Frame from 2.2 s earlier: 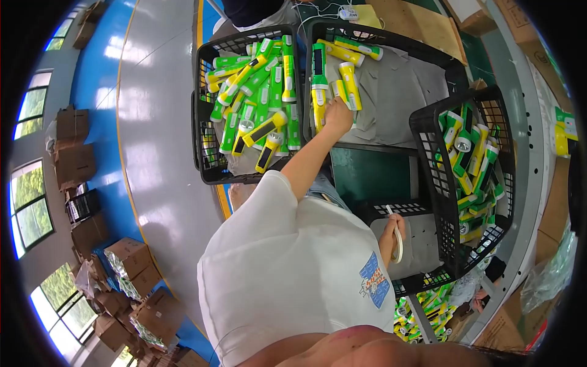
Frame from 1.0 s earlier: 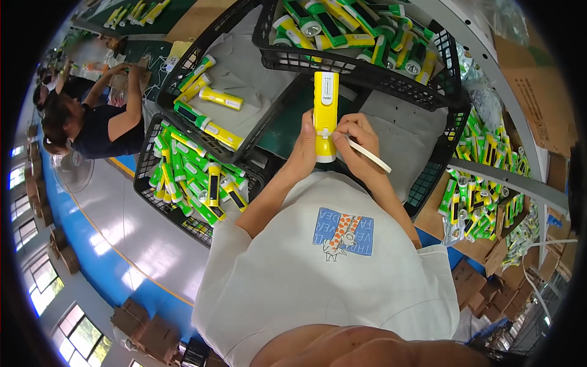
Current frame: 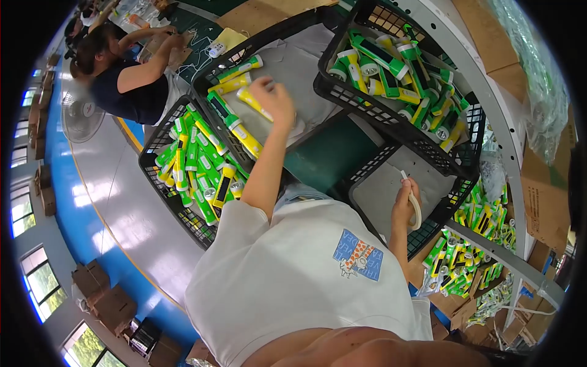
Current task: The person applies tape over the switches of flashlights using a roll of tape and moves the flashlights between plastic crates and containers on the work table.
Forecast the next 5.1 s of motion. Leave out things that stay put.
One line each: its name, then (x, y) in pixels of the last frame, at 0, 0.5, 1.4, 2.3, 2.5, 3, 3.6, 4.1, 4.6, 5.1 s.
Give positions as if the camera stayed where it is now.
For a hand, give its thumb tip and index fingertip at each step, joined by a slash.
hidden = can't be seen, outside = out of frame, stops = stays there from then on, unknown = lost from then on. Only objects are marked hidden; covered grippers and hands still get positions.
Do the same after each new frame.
roll of white tape: (414, 209) (377, 181) (408, 185) (381, 195) (376, 194) (386, 195) (406, 187) (417, 184) (383, 202) (384, 187)
yellow and green flashlight: (255, 102) (320, 135) (363, 159) (402, 87) stops
yellow and green flashlight: (239, 69) (239, 69) (239, 69) (243, 75) (261, 80) (351, 165) (356, 166) (372, 58) (352, 69) (352, 69)
yellow and green flashlight: (229, 85) (229, 85) (229, 85) (229, 85) (229, 85) (229, 85) (229, 85) (229, 85) (242, 89) (342, 152)
left hand: (278, 82)/(270, 79) (327, 124)/(331, 128) (375, 144)/(378, 153) (255, 78)/(244, 70) (269, 74)/(261, 78) (349, 150)/(358, 156) (367, 152)/(369, 159) (374, 64)/(362, 47) (241, 93)/(241, 79) (339, 151)/(344, 140)
right hand: (407, 181)/(403, 179) (356, 158)/(353, 156) (389, 156)/(384, 158) (364, 170)/(362, 171) (357, 172)/(354, 171) (367, 167)/(368, 166) (383, 164)/(380, 166) (402, 154)/(397, 154) (367, 177)/(368, 175) (361, 161)/(361, 159)

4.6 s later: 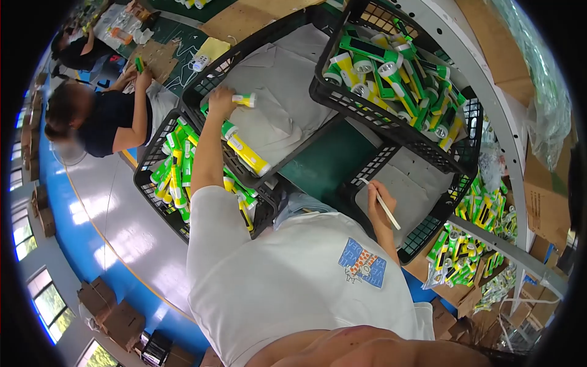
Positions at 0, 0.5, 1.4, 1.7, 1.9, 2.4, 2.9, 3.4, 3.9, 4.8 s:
roll of white tape: (387, 210) (389, 198) (426, 201) (412, 191) (422, 210) (387, 206) (396, 206) (395, 208) (402, 197) (408, 224)
yellow and green flashlight: (234, 99) (342, 164) (349, 129) (386, 59) (383, 70) stops
yellow and green flashlight: (248, 154) (248, 154) (248, 154) (248, 154) (248, 154) (240, 148) (335, 156) (363, 169) (360, 168) (348, 38)
left hand: (233, 103)/(231, 89) (341, 164)/(346, 151) (341, 102)/(360, 115) (389, 52)/(380, 46) (327, 81)/(324, 69) (260, 156)/(234, 139) (340, 160)/(347, 153) (353, 168)/(363, 164) (362, 178)/(365, 170) (249, 107)/(232, 101)
right hand: (371, 185)/(371, 183) (365, 173)/(365, 171) (421, 170)/(414, 171) (393, 170)/(387, 170) (416, 181)/(414, 178) (369, 183)/(367, 180) (374, 182)/(369, 181) (371, 190)/(371, 186) (376, 181)/(373, 186) (398, 195)/(397, 192)

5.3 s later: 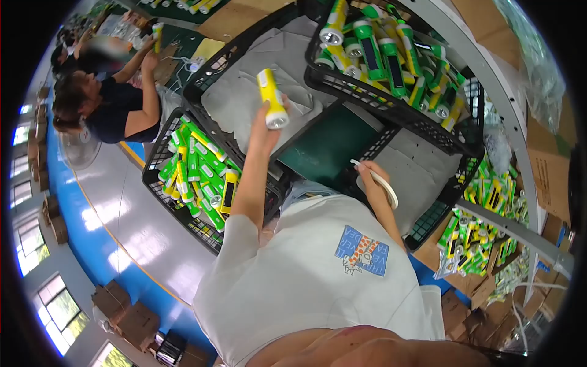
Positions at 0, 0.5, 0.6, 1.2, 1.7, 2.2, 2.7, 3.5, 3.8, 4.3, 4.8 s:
roll of white tape: (384, 188) (392, 185) (394, 185) (401, 178) (405, 173) (405, 171) (422, 192) (402, 227) (390, 221) (365, 230) (414, 246)
yellow and green flashlight: (271, 98) (363, 142) (365, 144) (366, 146) (366, 147) (366, 150) (360, 87) hidden hidden hidden hidden
green flashlight: hidden hidden hidden hidden hidden hidden hidden hidden hidden (225, 181) (377, 238)
left hand: (266, 101)/(276, 94) (344, 143)/(357, 136) (350, 147)/(358, 136) (353, 149)/(357, 141) (357, 149)/(364, 146) (357, 149)/(367, 152) (360, 89)/(358, 87) (322, 188)/(326, 181) (259, 211)/(258, 204) (232, 183)/(218, 183) (380, 227)/(385, 224)
right hand: (360, 167)/(357, 168) (366, 162)/(367, 161) (368, 163)/(369, 162) (372, 159)/(370, 163) (378, 159)/(373, 168) (379, 164)/(375, 166) (409, 167)/(407, 170) (395, 205)/(393, 202) (370, 206)/(368, 203) (341, 218)/(341, 216) (398, 236)/(395, 233)

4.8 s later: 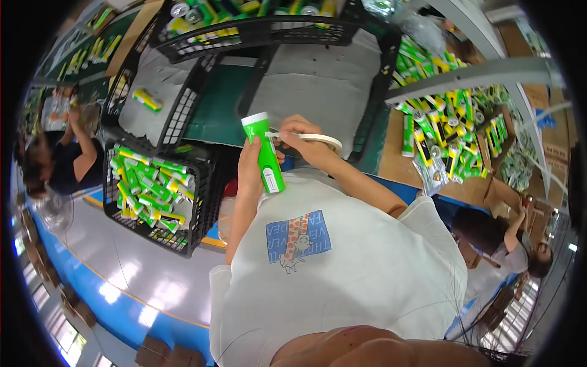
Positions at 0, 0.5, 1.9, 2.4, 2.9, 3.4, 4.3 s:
roll of white tape: (320, 142) (377, 157) (412, 212) (420, 154) (387, 7) outside (337, 15)
green flashlight: (263, 153) (327, 152) (448, 112) hidden hidden hidden hidden
black crate of flashlights: (252, 20) (252, 20) (252, 20) (252, 20) (254, 7) (213, 6) (220, 9)
left hand: (254, 137)/(269, 135) (318, 132)/(334, 138) (451, 123)/(450, 115) (285, 98)/(289, 89) (170, 29)/(165, 28) (132, 49)/(132, 36) (114, 79)/(108, 74)
right hand: (284, 137)/(283, 139) (346, 145)/(344, 145) (410, 190)/(407, 190) (404, 130)/(400, 132) outside outside (304, 6)/(311, 12)

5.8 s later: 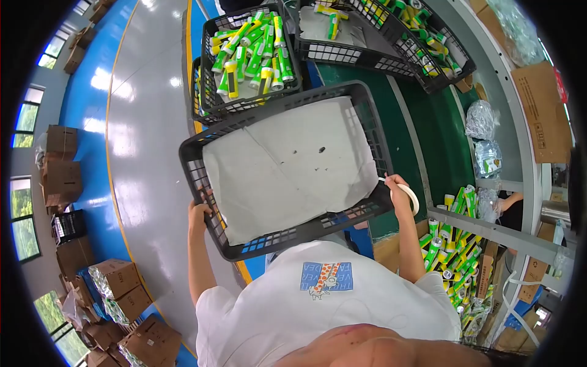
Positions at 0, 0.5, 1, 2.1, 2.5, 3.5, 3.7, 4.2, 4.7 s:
roll of white tape: (408, 198) (315, 166) (265, 136) (309, 115) (316, 111) (235, 128) (283, 108) (305, 56) (305, 47)
empty black crate with grey liner: (289, 170) (221, 186) (229, 199) (240, 195) (245, 195) (251, 164) stops
left hand: (207, 210)/(204, 189) (177, 256)/(167, 243) (218, 262)/(208, 258) (240, 241)/(239, 244) (243, 246)/(245, 249) (306, 160)/(320, 154) (283, 157)/(285, 153) (204, 91)/(205, 84) (194, 95)/(195, 84)
right hand: (387, 177)/(387, 184) (282, 160)/(287, 162) (246, 143)/(250, 143) (288, 114)/(291, 116) (294, 111)/(297, 115) (224, 130)/(224, 128) (263, 102)/(264, 101) (281, 57)/(281, 61) (281, 43)/(282, 45)

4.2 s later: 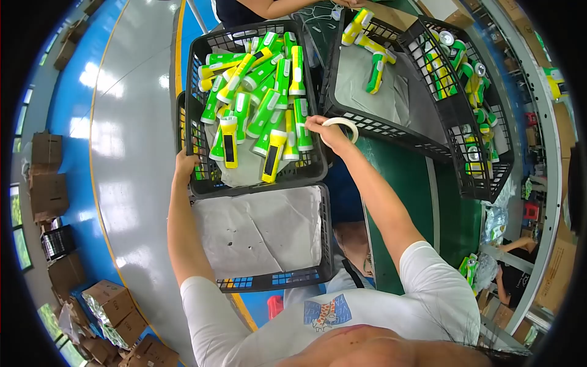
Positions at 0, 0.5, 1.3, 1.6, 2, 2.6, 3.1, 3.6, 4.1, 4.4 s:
roll of white tape: (340, 129) (343, 119) (438, 204) (433, 327) (408, 353) (424, 305) (444, 287) (406, 309) (354, 309) (343, 248)
empty black crate with grey liner: (259, 234) (259, 234) (259, 234) (259, 234) (259, 234) (259, 234) (259, 234) (243, 206) (242, 206) (238, 209)
black crate of flashlights: (255, 108) (253, 114) (310, 186) (322, 248) (397, 258) (435, 215) (442, 207) stops
left hand: (198, 156)/(199, 143) (186, 172)/(186, 151) (189, 274)/(180, 235) (159, 279)/(160, 237) (299, 238)/(326, 217) (395, 158)/(407, 152) (422, 199)/(436, 192) (260, 268)/(254, 250) (263, 262)/(261, 250) (184, 238)/(167, 235)
right hand: (306, 125)/(306, 129) (311, 107)/(311, 109) (406, 203)/(401, 202) (405, 322)/(403, 317) (405, 335)/(402, 333) (428, 281)/(426, 282) (441, 265)/(438, 264) (400, 286)/(401, 283) (335, 287)/(338, 285) (321, 237)/(323, 239)

